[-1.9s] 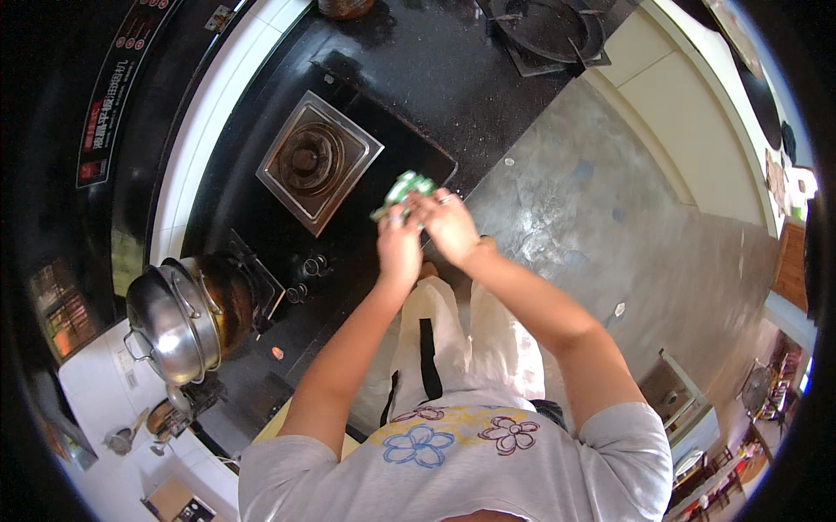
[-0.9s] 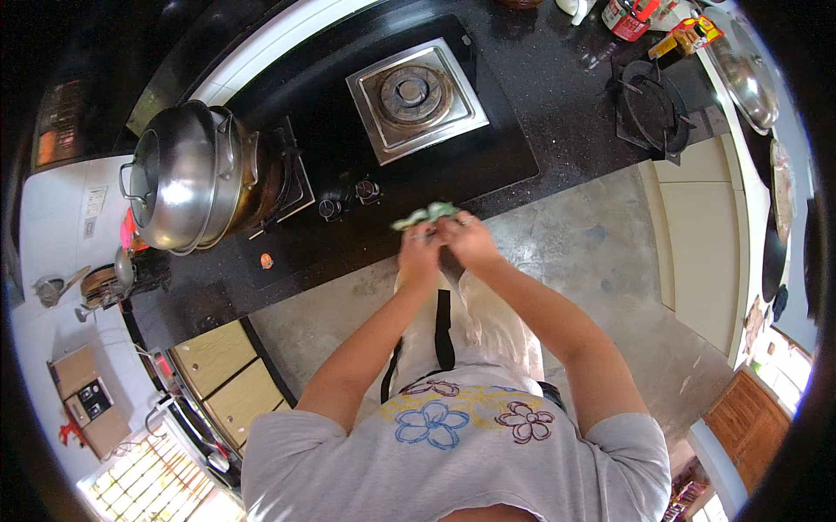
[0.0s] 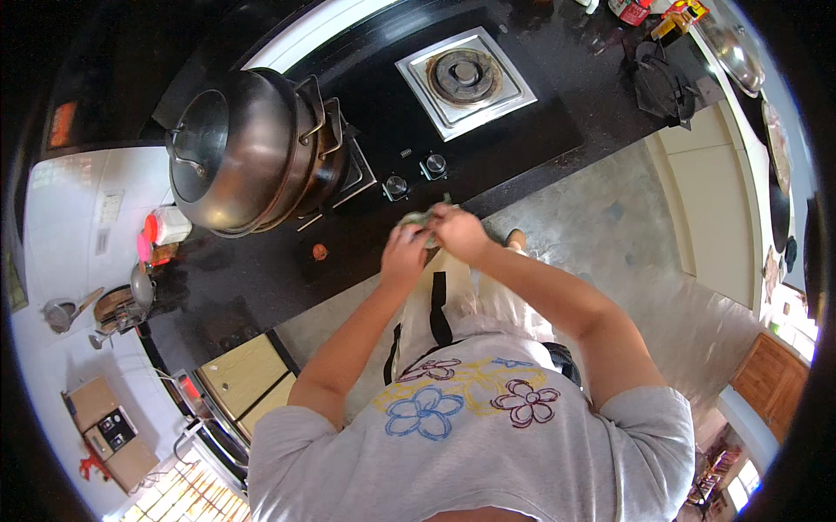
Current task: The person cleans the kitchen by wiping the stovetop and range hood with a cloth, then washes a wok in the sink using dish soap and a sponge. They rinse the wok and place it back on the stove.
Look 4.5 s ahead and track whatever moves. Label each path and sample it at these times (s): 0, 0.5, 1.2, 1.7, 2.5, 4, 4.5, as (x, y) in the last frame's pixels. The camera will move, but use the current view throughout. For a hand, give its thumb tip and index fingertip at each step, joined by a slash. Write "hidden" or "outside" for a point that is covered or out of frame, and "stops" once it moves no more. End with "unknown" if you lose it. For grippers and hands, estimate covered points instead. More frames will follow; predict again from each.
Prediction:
green and white striped cloth: (423, 221) (422, 223) (478, 177) (306, 250) (503, 184) (598, 142) (667, 150)
left hand: (416, 249)/(426, 230) (432, 249)/(430, 232) (463, 205)/(478, 191) (307, 279)/(311, 263) (491, 219)/(507, 195) (591, 162)/(595, 154) (656, 147)/(658, 142)
right hand: (434, 234)/(431, 227) (448, 244)/(438, 235) (493, 210)/(485, 187) (328, 281)/(313, 261) (523, 211)/(514, 196) (610, 171)/(605, 160) (679, 146)/(684, 139)

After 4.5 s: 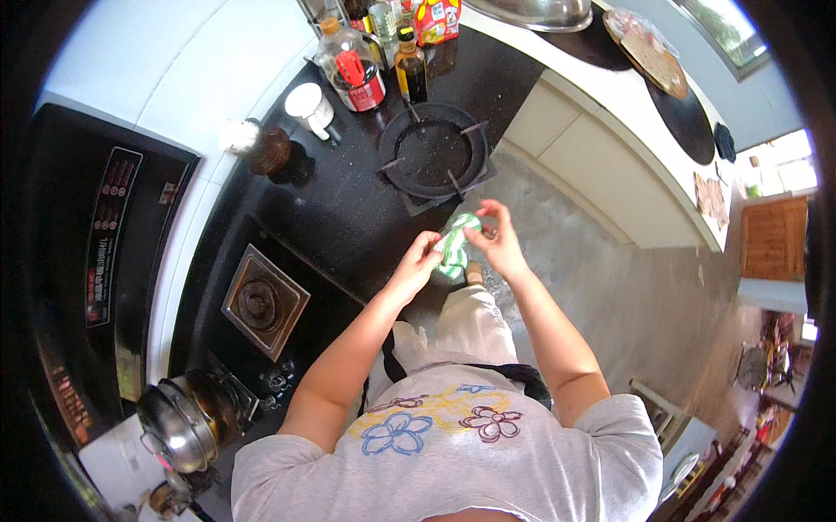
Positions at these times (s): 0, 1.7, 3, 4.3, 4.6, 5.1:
green and white striped cloth: (456, 245) (353, 255) (296, 300) (283, 310) (257, 313) (146, 266)
round black burner grate: (434, 153) (322, 235) (251, 307) (235, 333) (215, 359) (215, 359)
left hand: (440, 253)/(443, 243) (343, 268)/(331, 263) (292, 316)/(285, 314) (287, 327)/(289, 331) (253, 323)/(255, 327) (145, 281)/(136, 291)
right hand: (467, 231)/(477, 209) (376, 248)/(380, 241) (305, 289)/(311, 279) (300, 297)/(286, 290) (267, 289)/(259, 291) (168, 249)/(153, 248)

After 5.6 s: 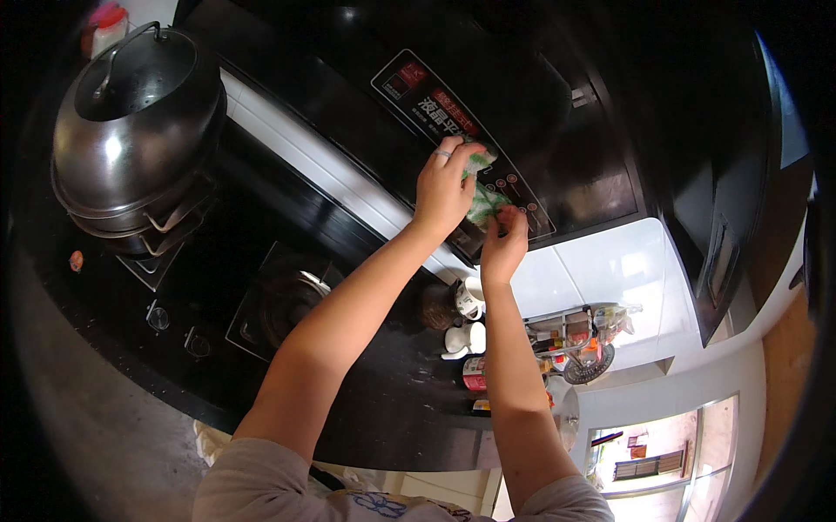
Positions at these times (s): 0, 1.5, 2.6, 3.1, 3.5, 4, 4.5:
green and white striped cloth: (481, 185) outside (595, 127) (580, 141) outside outside (463, 144)
right hand: (486, 221)/(500, 208) (473, 44)/(520, 15) (568, 162)/(609, 145) (536, 165)/(584, 148) (408, 14)/outside (326, 23)/outside (446, 193)/(478, 145)

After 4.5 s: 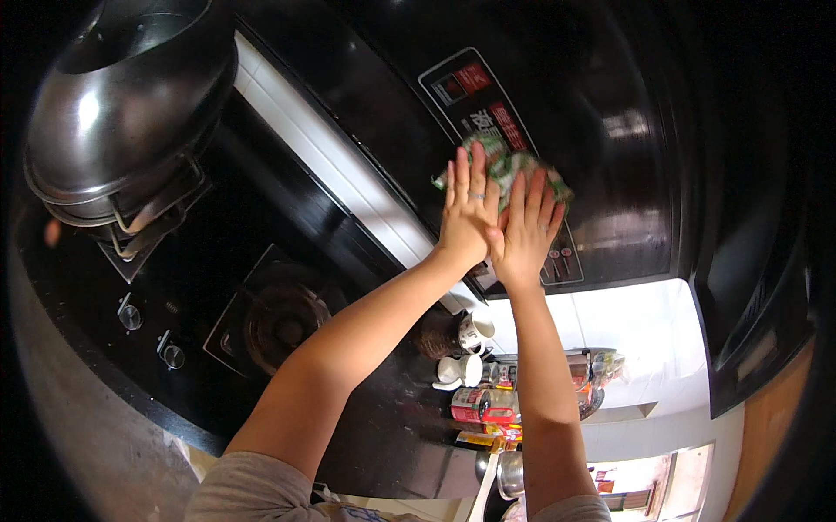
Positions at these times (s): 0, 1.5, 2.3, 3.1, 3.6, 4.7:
green and white striped cloth: (504, 170) (403, 125) (377, 91) (458, 193) (350, 55) (708, 350)
left hand: (503, 204)/(494, 180) (422, 146)/(413, 109) (395, 107)/(385, 71) (457, 193)/(461, 170) (357, 72)/(358, 44) (731, 310)/(730, 318)
right hand: (479, 223)/(522, 174) (402, 195)/(428, 150) (407, 152)/(405, 116) (467, 228)/(474, 198) (381, 109)/(379, 82) (697, 389)/(708, 357)

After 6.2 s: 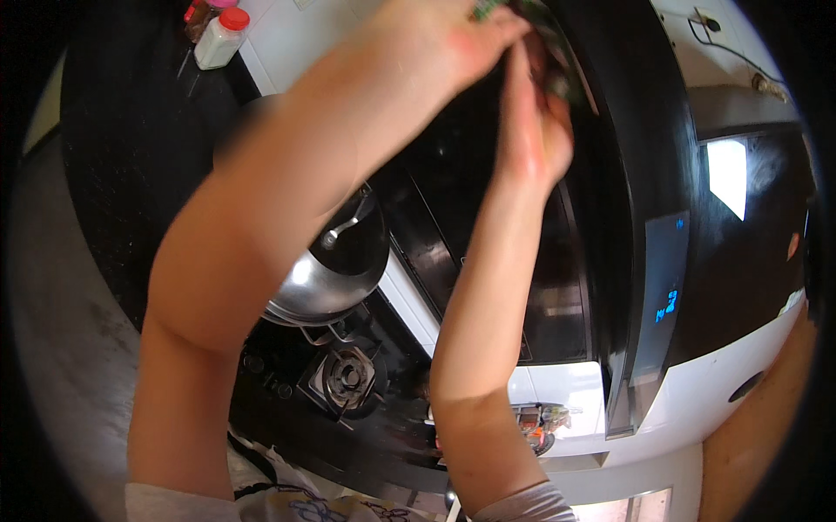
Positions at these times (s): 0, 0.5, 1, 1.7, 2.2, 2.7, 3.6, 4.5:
green and white striped cloth: (542, 39) (589, 210) (610, 381) (602, 377) (592, 237) (574, 179) (22, 263) hidden
left hand: (549, 25)/(531, 8) (587, 143)/(609, 138) (605, 372)/(616, 373) (596, 372)/(602, 378) (577, 212)/(600, 231) (538, 128)/(565, 135) unknown
right hand: (564, 74)/(559, 32) (597, 200)/(604, 168) (612, 388)/(619, 374) (600, 424)/(601, 397) (604, 322)/(601, 282) (586, 254)/(590, 220) (64, 241)/(59, 224) unknown

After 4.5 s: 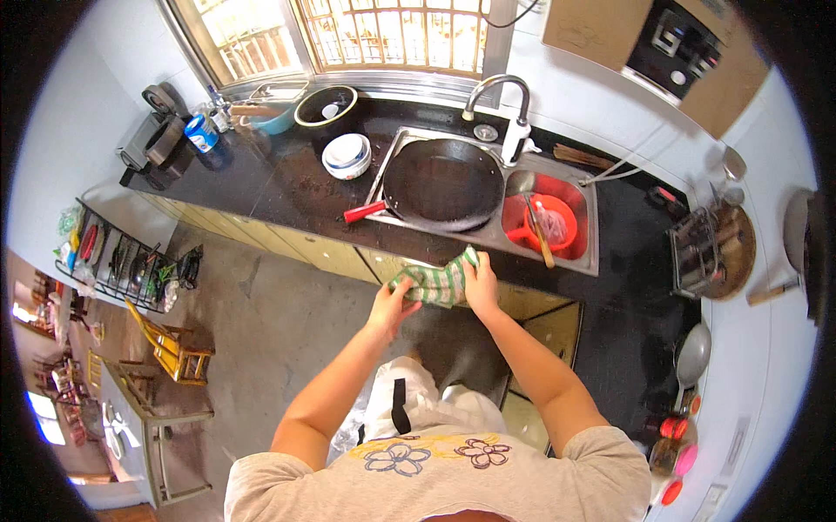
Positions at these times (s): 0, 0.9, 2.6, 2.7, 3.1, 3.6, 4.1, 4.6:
green and white striped cloth: (438, 281) (432, 191) (449, 181) (446, 185) (444, 201) (438, 198) (440, 191) (450, 196)
left hand: (408, 278)/(408, 280) (418, 182)/(439, 183) (434, 185)/(433, 184) (431, 189)/(431, 186) (434, 205)/(426, 197) (436, 196)/(445, 199) (428, 194)/(422, 190) (438, 185)/(451, 194)
right hand: (466, 261)/(473, 255) (424, 175)/(429, 177) (461, 183)/(465, 171) (463, 188)/(463, 178) (455, 208)/(450, 194) (430, 178)/(436, 185) (451, 199)/(455, 189) (453, 176)/(449, 179)

